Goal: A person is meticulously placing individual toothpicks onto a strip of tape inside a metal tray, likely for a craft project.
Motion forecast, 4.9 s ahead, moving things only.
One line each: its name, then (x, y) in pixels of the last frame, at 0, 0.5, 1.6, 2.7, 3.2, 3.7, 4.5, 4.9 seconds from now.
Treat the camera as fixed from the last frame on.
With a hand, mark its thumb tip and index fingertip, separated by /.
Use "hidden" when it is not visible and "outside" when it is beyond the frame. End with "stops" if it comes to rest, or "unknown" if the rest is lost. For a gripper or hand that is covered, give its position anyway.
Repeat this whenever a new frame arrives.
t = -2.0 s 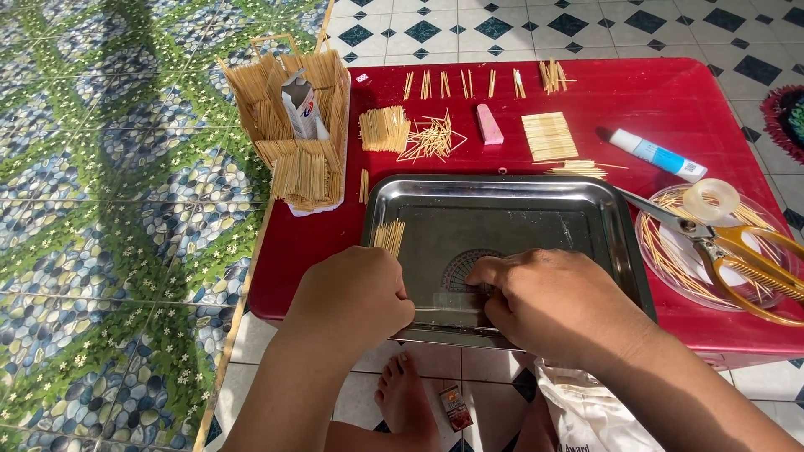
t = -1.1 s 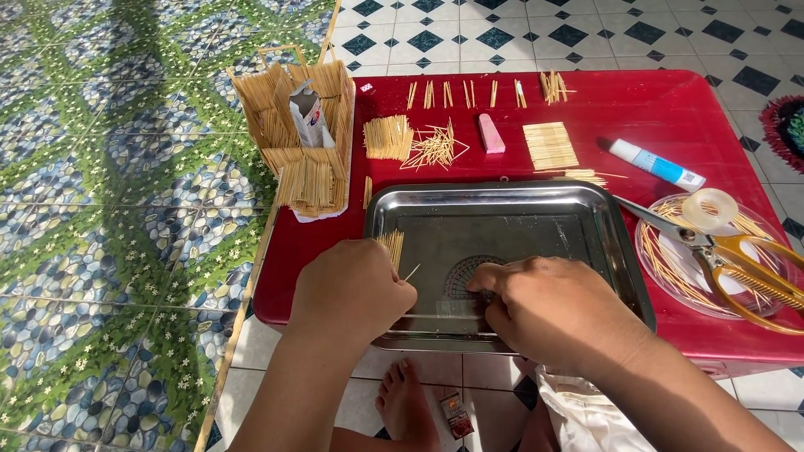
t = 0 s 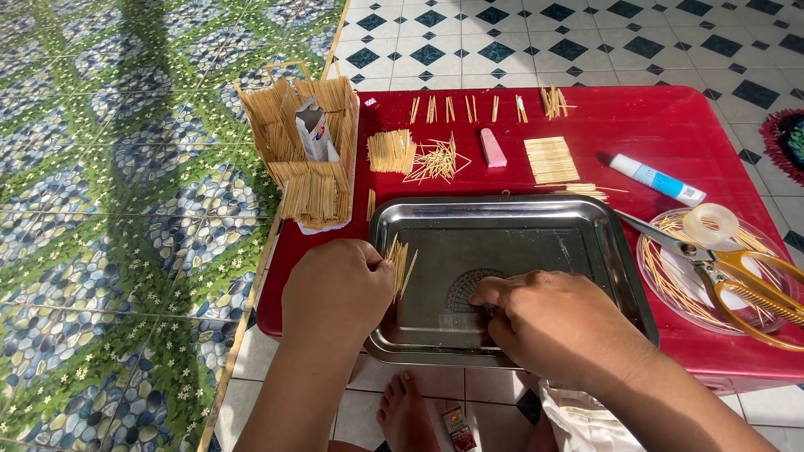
single toothpick: hidden hidden (467, 255) (466, 295) (434, 284) (440, 293) (440, 293) (453, 308)
left hand: (380, 267)/(374, 272) (378, 273)/(377, 275) (469, 279)/(479, 280) (461, 288)/(462, 288) (432, 268)/(435, 273) (433, 273)/(436, 279) (439, 282)/(437, 288) (453, 301)/(448, 306)
right hand: (496, 316)/(489, 313) (498, 317)/(489, 313) (507, 323)/(500, 325) (494, 315)/(474, 315) (512, 277)/(500, 273) (506, 287)/(497, 272) (507, 288)/(499, 270) (486, 288)/(467, 270)

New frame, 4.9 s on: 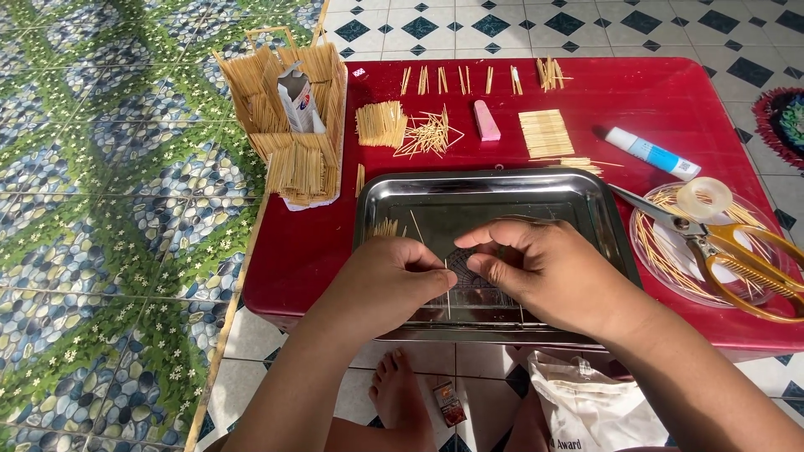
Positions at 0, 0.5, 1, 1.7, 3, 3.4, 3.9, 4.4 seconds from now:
left hand: (447, 281)/(442, 287) (443, 288)/(443, 292) (440, 289)/(441, 281) (434, 294)/(440, 266) (443, 321)/(439, 265) (444, 322)/(441, 269) stops
right hand: (481, 268)/(461, 250) (520, 258)/(495, 251) (507, 279)/(499, 283) stops

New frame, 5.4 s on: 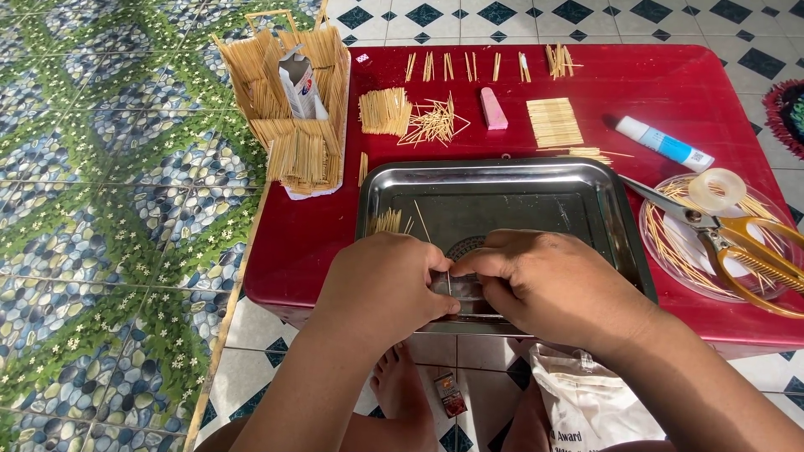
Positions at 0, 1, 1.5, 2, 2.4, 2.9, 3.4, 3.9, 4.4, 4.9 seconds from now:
single toothpick: (450, 284) (450, 291) (450, 289) hidden hidden hidden hidden (453, 300) stops
left hand: (450, 315)/(438, 277) (445, 287)/(439, 270) (451, 296)/(439, 261) (454, 308)/(436, 283) (455, 306)/(439, 284) (448, 302)/(434, 284) (441, 298)/(438, 272) (413, 292)/(435, 272) stops
right hand: (496, 284)/(464, 285) (482, 290)/(468, 293) (481, 289)/(467, 292) (486, 288)/(462, 289) (483, 293)/(466, 292) (480, 294)/(469, 294) (478, 297)/(474, 296) (480, 302)/(477, 304) (480, 305)/(479, 308) (481, 313)/(479, 317)

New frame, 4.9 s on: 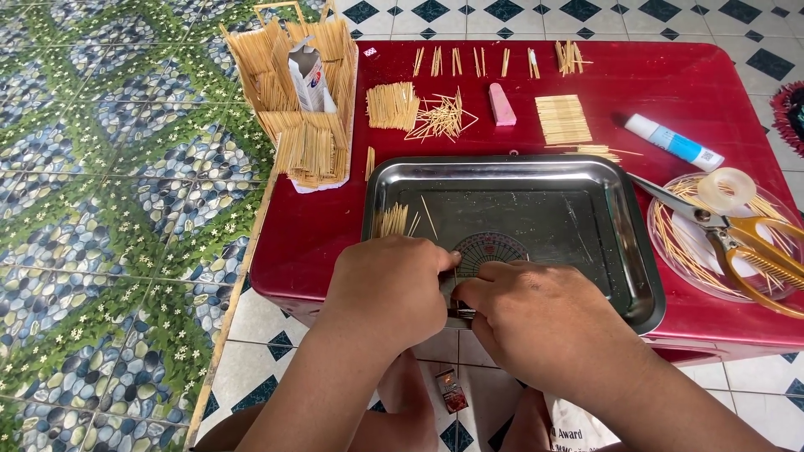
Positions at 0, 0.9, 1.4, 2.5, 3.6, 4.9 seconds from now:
clear plastic protractor: (490, 252) (490, 252) (490, 252) (490, 255) (470, 228) outside
left hand: (418, 291)/(445, 272) (414, 291)/(442, 277) (410, 291)/(441, 278) (434, 274)/(451, 245) (430, 257)/(453, 208) (421, 245)/(438, 202)
right hand: (485, 313)/(483, 317) (485, 302)/(482, 302) (484, 298)/(477, 294) (506, 270)/(519, 226) (487, 253)/(479, 211) outside

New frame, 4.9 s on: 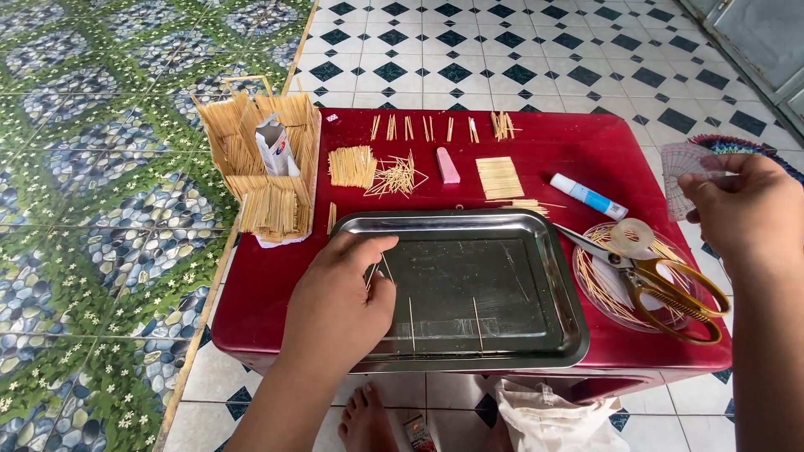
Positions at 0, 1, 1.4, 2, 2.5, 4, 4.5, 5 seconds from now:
metal tray: (454, 289) (454, 289) (459, 290) (448, 315) (456, 319) (442, 327) (449, 290) (452, 293)
clear plastic protractor: (688, 178) (630, 199) stops
left hand: (377, 283)/(392, 243) (335, 271)/(337, 255) (366, 294)/(329, 264) (327, 291)/(332, 251) (361, 283)/(341, 241) (355, 310)/(355, 293) (331, 274)/(322, 249) (323, 297)/(322, 257)
right hand: (690, 180)/(714, 167) (660, 185)/(689, 185) (566, 269)/(581, 278) (555, 341)/(578, 357) (563, 286)/(564, 268) (549, 337)/(515, 322) (455, 385)/(477, 383) (457, 390)/(466, 376)

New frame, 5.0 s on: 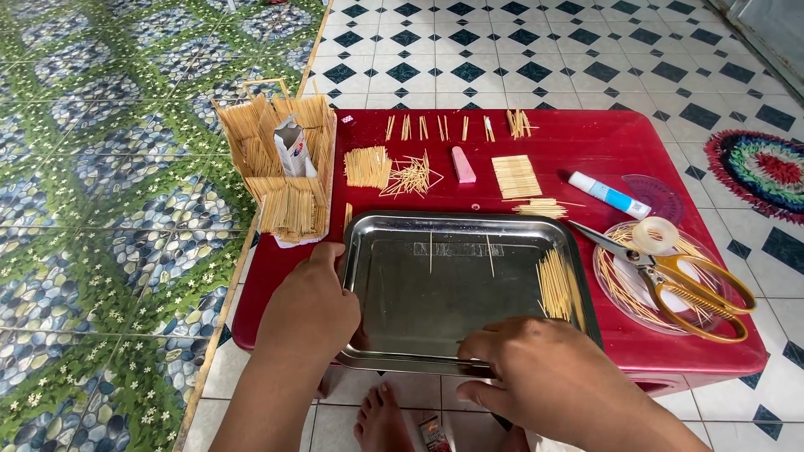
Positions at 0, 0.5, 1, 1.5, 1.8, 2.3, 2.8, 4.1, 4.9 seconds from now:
bunch of toothpicks: (557, 285) (550, 278) (528, 287) (490, 321) (466, 326) (472, 331) (473, 331) (462, 347) (460, 349)
left hand: (336, 296)/(336, 256) (342, 299)/(337, 258) (344, 297)/(335, 255) (343, 298)/(334, 256) (343, 297)/(335, 257) (342, 297)/(335, 256) (343, 297)/(335, 254) (426, 340)/(447, 350) (419, 315)/(434, 313)
right hand: (470, 390)/(480, 376) (548, 295)/(559, 283) (522, 304)/(555, 293) (512, 335)/(537, 313) (487, 346)/(487, 316) (522, 317)/(532, 319) (509, 341)/(517, 325) (482, 348)/(482, 350) (498, 338)/(487, 318)

